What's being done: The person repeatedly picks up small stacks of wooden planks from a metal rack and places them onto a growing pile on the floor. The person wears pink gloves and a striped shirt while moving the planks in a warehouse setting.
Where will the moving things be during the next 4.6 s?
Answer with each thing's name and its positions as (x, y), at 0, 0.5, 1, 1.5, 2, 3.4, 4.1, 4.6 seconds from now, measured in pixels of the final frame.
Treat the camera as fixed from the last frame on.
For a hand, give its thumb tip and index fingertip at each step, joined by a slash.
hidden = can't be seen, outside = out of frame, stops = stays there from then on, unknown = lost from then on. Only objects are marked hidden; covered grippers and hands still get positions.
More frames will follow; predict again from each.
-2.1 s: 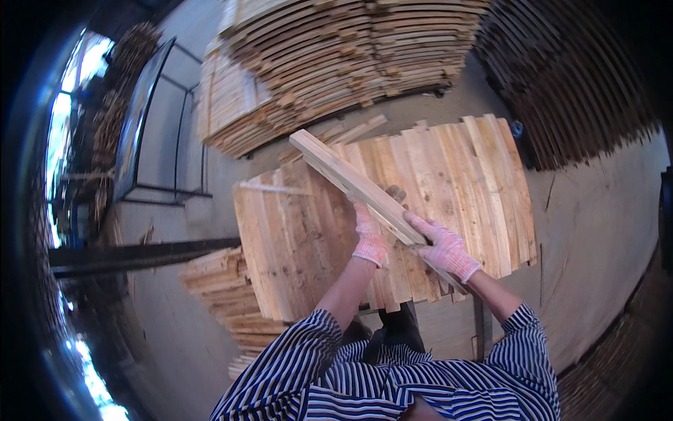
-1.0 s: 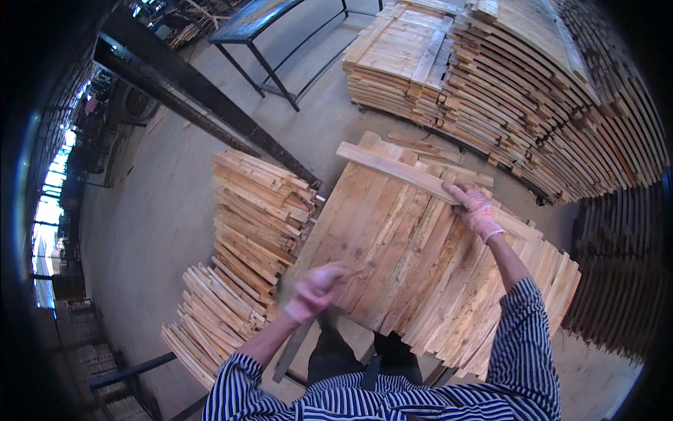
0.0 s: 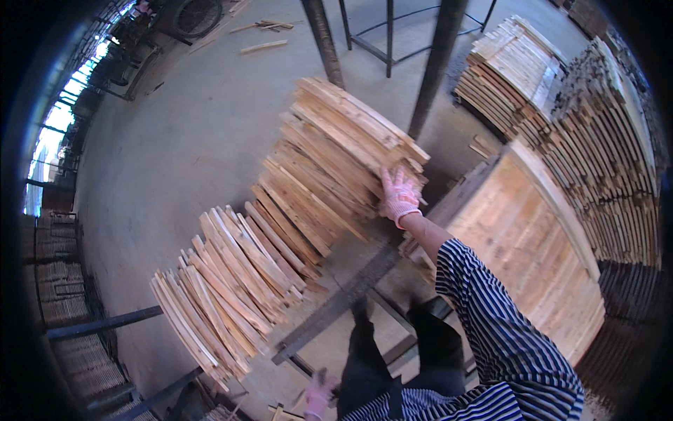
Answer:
small bunch of wooden planks: hidden (333, 161) (330, 244) (308, 285) (311, 319) (309, 319) (316, 264) (565, 115)
pair of reddish wooden planks: hidden hidden hidden (328, 163) (322, 158) (306, 199) (333, 256) (585, 116)
left hand: (336, 379)/(326, 369) (307, 344)/(304, 342) (331, 238)/(344, 241) (297, 283)/(307, 275) (308, 318)/(316, 316) (305, 317)/(315, 315) (303, 245)/(318, 234) (557, 240)/(556, 187)
right hand: (392, 203)/(388, 166) (366, 223)/(369, 198) (341, 280)/(351, 267) (348, 213)/(366, 190) (355, 199)/(365, 181) (333, 242)/(337, 227) (395, 362)/(407, 303) (555, 283)/(589, 221)

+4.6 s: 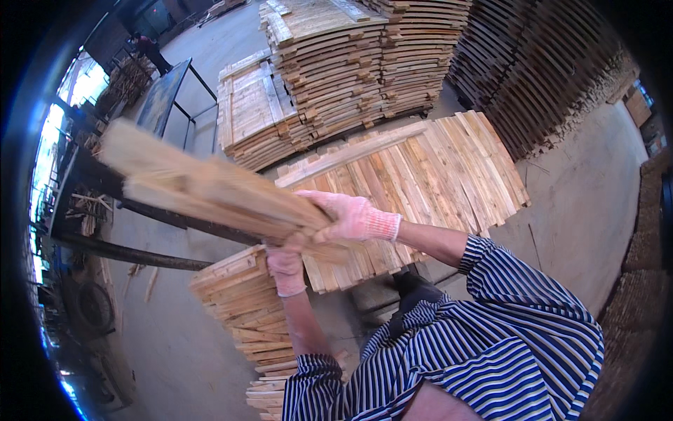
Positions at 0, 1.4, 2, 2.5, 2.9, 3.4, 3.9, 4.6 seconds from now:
long pale wooden planks: (352, 154) (352, 154) (352, 154) (352, 154) (366, 156) (351, 152) stops
small bunch of wooden planks: (226, 210) (333, 185) (381, 244) (380, 250) (380, 250) (380, 250) (367, 254) (357, 255)
pair of reddish wooden planks: (231, 189) (445, 192) (453, 194) (447, 170) (443, 143) (442, 136) stops
left hand: (296, 232)/(278, 208) (337, 209)/(316, 200) (391, 254)/(385, 238) (386, 226)/(375, 207) (326, 177)/(325, 157) (371, 203)/(358, 180) (376, 259)/(376, 244) (329, 329)/(321, 345)
right hand: (318, 244)/(298, 197) (460, 202)/(452, 180) (464, 197)/(453, 185) (460, 169)/(450, 162) (455, 140)/(447, 136) (436, 169)/(429, 149) (431, 236)/(416, 224) (432, 312)/(415, 302)

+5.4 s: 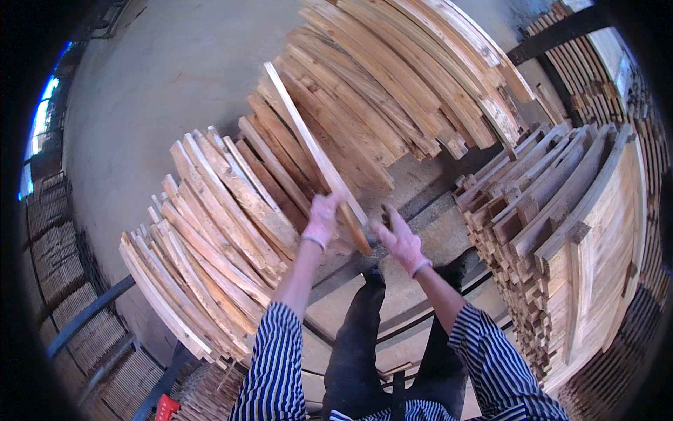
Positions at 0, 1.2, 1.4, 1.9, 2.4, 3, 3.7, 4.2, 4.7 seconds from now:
small bunch of wooden planks: (578, 295) (578, 295) (578, 295) (563, 315) (575, 310) (567, 327) (556, 291) (576, 286) (576, 286)
pair of tan wooden planks: (318, 158) (572, 344) (573, 369) (556, 385) (565, 380) (556, 384) (548, 359) (554, 359) (554, 359)
left hand: (338, 201)/(330, 199) (545, 320)/(533, 269) (572, 262)/(561, 233) (550, 314)/(579, 288) (564, 325)/(584, 291) (563, 336)/(579, 311) (559, 297)/(565, 285) (407, 330)/(373, 316) (248, 268)/(256, 270)
right hand: (365, 237)/(376, 215) (506, 378)/(535, 333) (528, 386)/(551, 358) (543, 378)/(555, 367) (554, 378)/(563, 368) (550, 385)/(561, 376) (549, 373)/(561, 358) (513, 367)/(523, 342) (328, 280)/(327, 243)

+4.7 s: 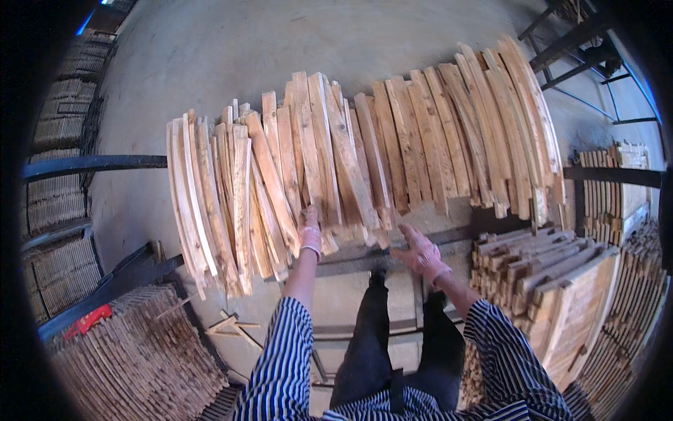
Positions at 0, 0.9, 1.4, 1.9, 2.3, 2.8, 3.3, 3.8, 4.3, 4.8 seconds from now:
large bundle of wooden planks: (334, 163) (343, 147) (354, 154) (367, 207) (408, 267) (511, 325) hidden (617, 348) (585, 404) outside
left hand: (315, 208)/(309, 215) (350, 191)/(346, 203) (363, 179)/(349, 184) (370, 249)/(370, 249) (394, 279)/(400, 277) (447, 263)/(455, 251) (625, 373)/(631, 348) (591, 351)/(604, 331) (575, 400)/(586, 378) outside/(527, 413)
right hand: (394, 252)/(404, 225) (353, 191)/(374, 175) (365, 197)/(378, 186) (384, 264)/(391, 243) (408, 296)/(401, 283) (462, 375)/(476, 328) (601, 397)/(617, 362) (589, 359)/(605, 346) (580, 410)/(582, 395) outside

